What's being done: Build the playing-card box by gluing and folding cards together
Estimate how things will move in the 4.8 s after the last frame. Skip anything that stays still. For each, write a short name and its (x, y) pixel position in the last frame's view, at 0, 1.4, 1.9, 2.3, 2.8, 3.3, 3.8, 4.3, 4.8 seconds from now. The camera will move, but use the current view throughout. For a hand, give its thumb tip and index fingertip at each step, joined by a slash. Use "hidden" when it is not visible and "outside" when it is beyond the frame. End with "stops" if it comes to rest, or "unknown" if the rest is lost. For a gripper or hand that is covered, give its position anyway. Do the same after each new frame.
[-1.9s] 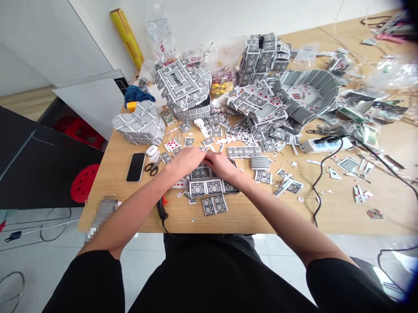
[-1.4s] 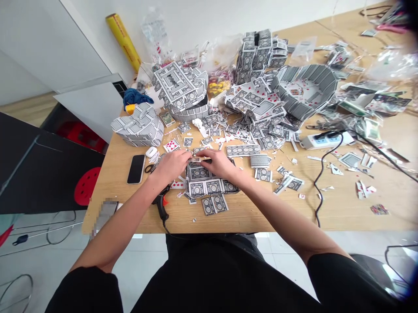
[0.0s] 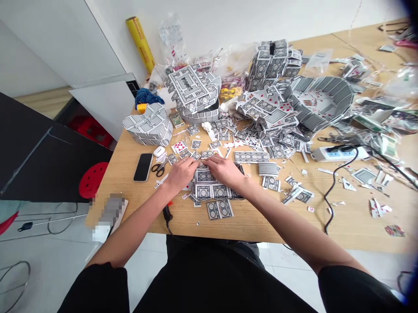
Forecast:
left hand: (194, 166)/(199, 166) (194, 170)/(199, 169) (196, 173)/(200, 169) (197, 176)/(202, 167) (196, 175)/(201, 167) (198, 179)/(200, 168) (196, 178)/(200, 168) (190, 193)/(194, 183) (174, 171)/(175, 168)
right hand: (211, 166)/(201, 166) (210, 167)/(205, 170) (211, 168)/(204, 169) (212, 169)/(204, 169) (212, 169)/(204, 170) (211, 170)/(204, 172) (209, 171)/(203, 172) (217, 168)/(206, 163) (237, 175)/(232, 164)

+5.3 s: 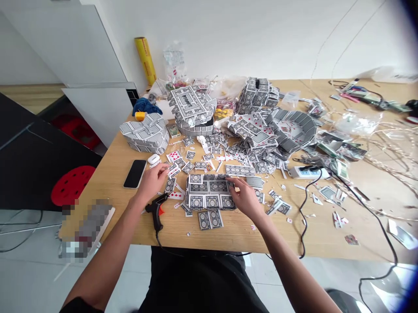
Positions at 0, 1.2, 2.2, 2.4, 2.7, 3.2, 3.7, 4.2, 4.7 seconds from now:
open rectangular playing-card box: (211, 192) (234, 183) (210, 199) stops
left hand: (167, 170)/(169, 168) (186, 212)/(193, 201) (189, 220)/(187, 217) (193, 225)/(191, 225) (196, 227)/(197, 227) (199, 231)/(195, 244) (204, 236)/(195, 249) (202, 231)/(191, 245) (202, 232)/(191, 245)
right hand: (231, 187)/(224, 179) (257, 186)/(253, 177) (261, 168)/(258, 162) (254, 171)/(254, 164) (267, 175)/(263, 173) (266, 180)/(267, 176) (277, 184)/(275, 180) (249, 151)/(262, 141) (249, 150)/(281, 133)

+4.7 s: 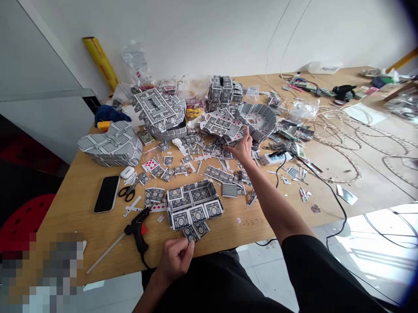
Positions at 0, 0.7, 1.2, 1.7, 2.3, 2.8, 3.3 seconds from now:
flat playing-card panel with tabs: (223, 123) (228, 119) (234, 111) (234, 102) (226, 113) (224, 125) (222, 125)
playing-card tissue box with slot: (231, 137) (233, 132) (244, 124) (247, 121) (236, 129) (232, 139) (231, 139)
right hand: (224, 147)/(249, 127) (225, 140)/(252, 123) (236, 129)/(262, 116) (239, 122)/(259, 114) (230, 131)/(249, 123) (223, 144)/(244, 133) (205, 149)/(207, 146)

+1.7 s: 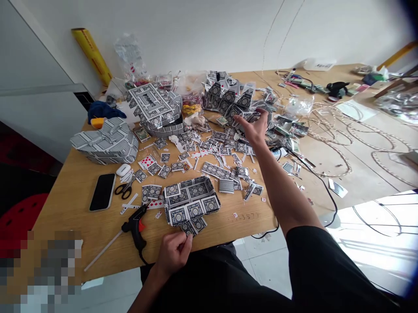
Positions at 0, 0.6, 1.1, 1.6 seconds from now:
flat playing-card panel with tabs: (230, 97) (222, 109) (220, 121) (219, 121)
playing-card tissue box with slot: (243, 116) (232, 125) (229, 136) (227, 136)
right hand: (236, 118)/(255, 110) (227, 127)/(245, 119) (220, 140)/(241, 129) (202, 146)/(203, 143)

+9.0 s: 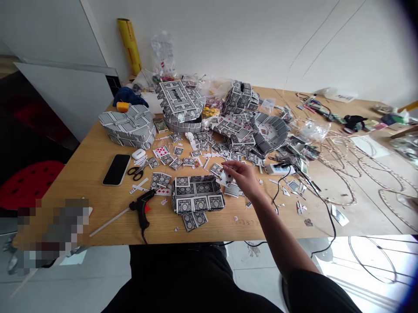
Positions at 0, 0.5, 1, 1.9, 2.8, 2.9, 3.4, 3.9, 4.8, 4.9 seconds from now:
flat playing-card panel with tabs: (235, 129) (235, 129) (235, 129) (235, 129) (239, 124) (231, 130) (188, 174) (185, 178) (193, 167) (194, 168)
single black-suit playing card: (227, 177) (232, 182) (200, 202) (175, 144) stops
right hand: (222, 166)/(220, 165) (224, 167)/(222, 165) (204, 186)/(207, 184) (220, 175)/(216, 177) (255, 129)/(257, 138) (255, 132)/(259, 145) (212, 183)/(213, 188) (201, 206)/(203, 186) (191, 196)/(197, 194) (190, 196)/(193, 192)

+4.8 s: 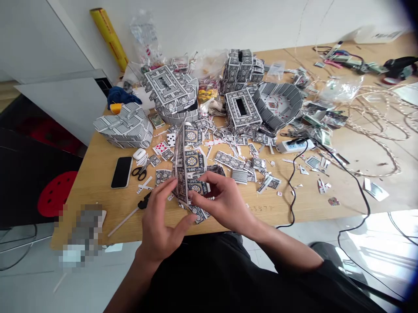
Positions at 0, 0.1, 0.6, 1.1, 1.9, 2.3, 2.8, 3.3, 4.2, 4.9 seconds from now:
open rectangular playing-card box: (210, 181) (210, 181) (210, 181) (210, 181) (210, 181) (210, 181) (202, 184) (202, 185) (206, 195) (206, 195)
flat playing-card panel with tabs: (185, 163) (186, 164) (190, 163) (191, 155) (173, 165) (164, 163) (168, 159) (172, 155) (202, 163) (214, 161)
left hand: (189, 209)/(176, 181) (190, 207)/(181, 184) (178, 197)/(178, 183) (174, 201)/(175, 187) (163, 196)/(164, 186) (157, 194)/(156, 186) (156, 176)/(153, 171) (163, 172)/(156, 166) (184, 179)/(177, 171) (197, 190)/(198, 187)
right hand: (183, 197)/(192, 193) (182, 197)/(187, 191) (176, 194)/(180, 189) (178, 200)/(176, 198) (208, 183)/(204, 181) (215, 176)/(212, 174) (211, 192)/(207, 189) (209, 194)/(206, 189) (226, 177)/(218, 171) (216, 180)/(222, 168)

